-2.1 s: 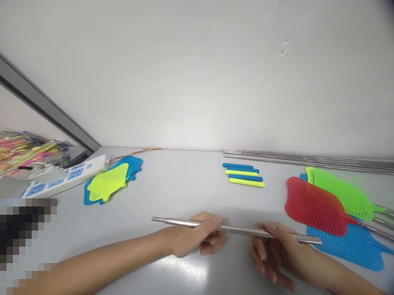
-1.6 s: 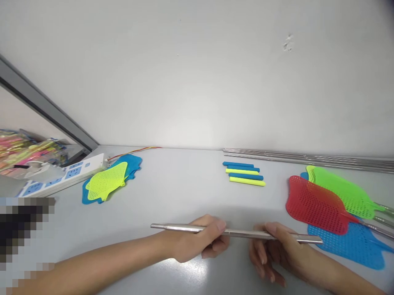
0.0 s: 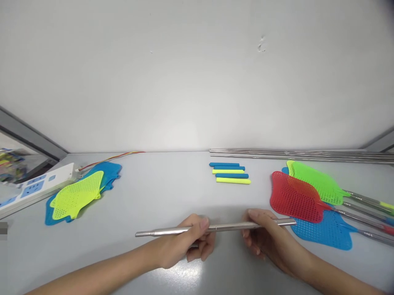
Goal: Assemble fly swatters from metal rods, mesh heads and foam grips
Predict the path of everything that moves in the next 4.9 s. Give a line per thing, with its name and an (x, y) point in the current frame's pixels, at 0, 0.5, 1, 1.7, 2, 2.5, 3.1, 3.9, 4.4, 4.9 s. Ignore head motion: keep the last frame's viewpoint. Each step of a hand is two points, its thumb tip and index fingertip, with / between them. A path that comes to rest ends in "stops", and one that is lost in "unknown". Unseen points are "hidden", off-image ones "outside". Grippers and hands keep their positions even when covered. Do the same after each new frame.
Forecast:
telescopic metal rod: (217, 228) (241, 213) (237, 215) (239, 244) (231, 247) (233, 258) (229, 237) stops
left hand: (208, 217)/(201, 259) (200, 202)/(196, 237) (202, 208)/(202, 250) (206, 246)/(203, 273) (206, 249)/(200, 276) (211, 272)/(201, 287) (204, 229)/(203, 265) (211, 237)/(206, 267) (212, 238)/(209, 268) (213, 240)/(208, 266)
right hand: (248, 210)/(247, 236) (268, 204)/(268, 225) (266, 198)/(262, 222) (276, 215)/(263, 268) (272, 215)/(257, 272) (271, 224)/(247, 287) (265, 213)/(245, 265) (260, 205)/(242, 248) (260, 205)/(244, 246) (259, 206)/(246, 247)

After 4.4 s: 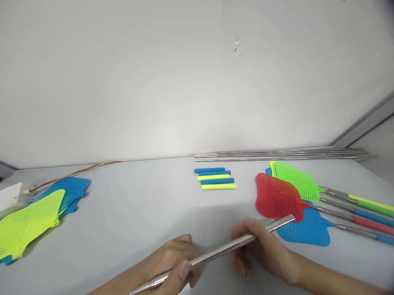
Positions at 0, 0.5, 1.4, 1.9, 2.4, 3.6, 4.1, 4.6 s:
telescopic metal rod: (214, 254) (213, 254) (214, 256) (222, 277) (219, 282) (218, 266) stops
left hand: (194, 264)/outside (196, 266)/outside (197, 270)/outside (191, 289)/outside (198, 291)/outside (199, 278)/outside stops
right hand: (246, 213)/(232, 261) (246, 214)/(235, 262) (246, 216)/(239, 274) (245, 245)/(234, 289) (242, 251)/(227, 283) (239, 235)/(236, 288) (240, 236)/(238, 292) (237, 239)/(234, 280)

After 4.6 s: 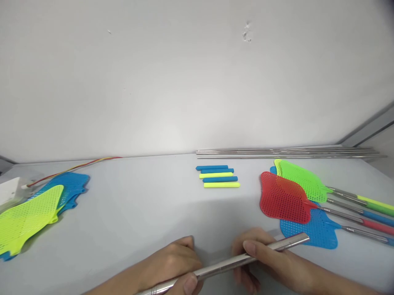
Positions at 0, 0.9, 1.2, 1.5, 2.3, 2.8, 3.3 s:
right hand: (242, 242)/(238, 284) (240, 229)/(234, 278) (240, 230)/(234, 279) (239, 232)/(233, 278) stops

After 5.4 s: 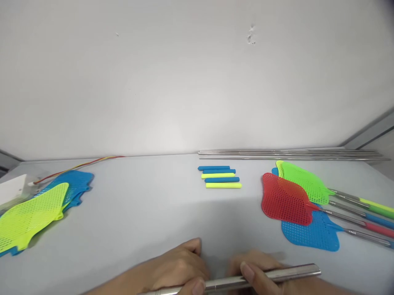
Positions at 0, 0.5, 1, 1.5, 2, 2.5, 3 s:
telescopic metal rod: (227, 284) (230, 241) (240, 227) (236, 226) (235, 235) (237, 241) (234, 243)
left hand: (213, 286)/outside (196, 229)/(187, 272) (190, 216)/(179, 250) (194, 229)/(181, 255) (195, 239)/(184, 264) (195, 239)/(182, 266) (196, 243)/(181, 271)
right hand: (237, 257)/outside (241, 224)/(240, 265) (264, 207)/(266, 246) (256, 208)/(262, 247) (257, 213)/(265, 260) (254, 220)/(260, 277) (251, 225)/(254, 282)

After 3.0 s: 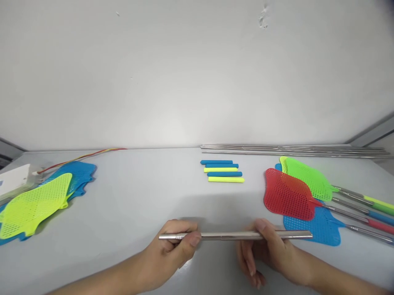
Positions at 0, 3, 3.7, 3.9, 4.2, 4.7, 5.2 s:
telescopic metal rod: (236, 236) (255, 242) (251, 243) (251, 237) (248, 225) (249, 225) (251, 235)
right hand: (253, 218)/(254, 273) (248, 223)/(264, 270) (243, 227)/(257, 272) (243, 219)/(250, 263) (246, 206)/(261, 234) (261, 196)/(282, 233) (262, 208)/(273, 254)

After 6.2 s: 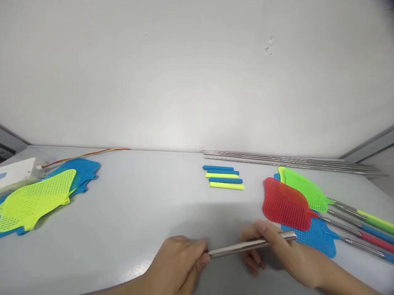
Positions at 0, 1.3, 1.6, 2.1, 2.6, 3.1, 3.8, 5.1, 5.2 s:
telescopic metal rod: (247, 246) (246, 221) (245, 220) (247, 234) (246, 234) (246, 229) (242, 220) (239, 203) (240, 202)
left hand: (208, 257)/(198, 275) (209, 242)/(194, 262) (210, 242)/(194, 262) (211, 253)/(200, 276) (209, 250)/(194, 272) (210, 243)/(193, 264) (205, 225)/(200, 248) (201, 215)/(200, 198) (202, 216)/(200, 198)
right hand: (254, 221)/(261, 267) (256, 192)/(271, 221) (255, 194)/(266, 224) (257, 207)/(272, 251) (254, 211)/(264, 255) (245, 209)/(247, 246) (245, 206)/(246, 237) (250, 194)/(245, 217) (250, 194)/(243, 217)

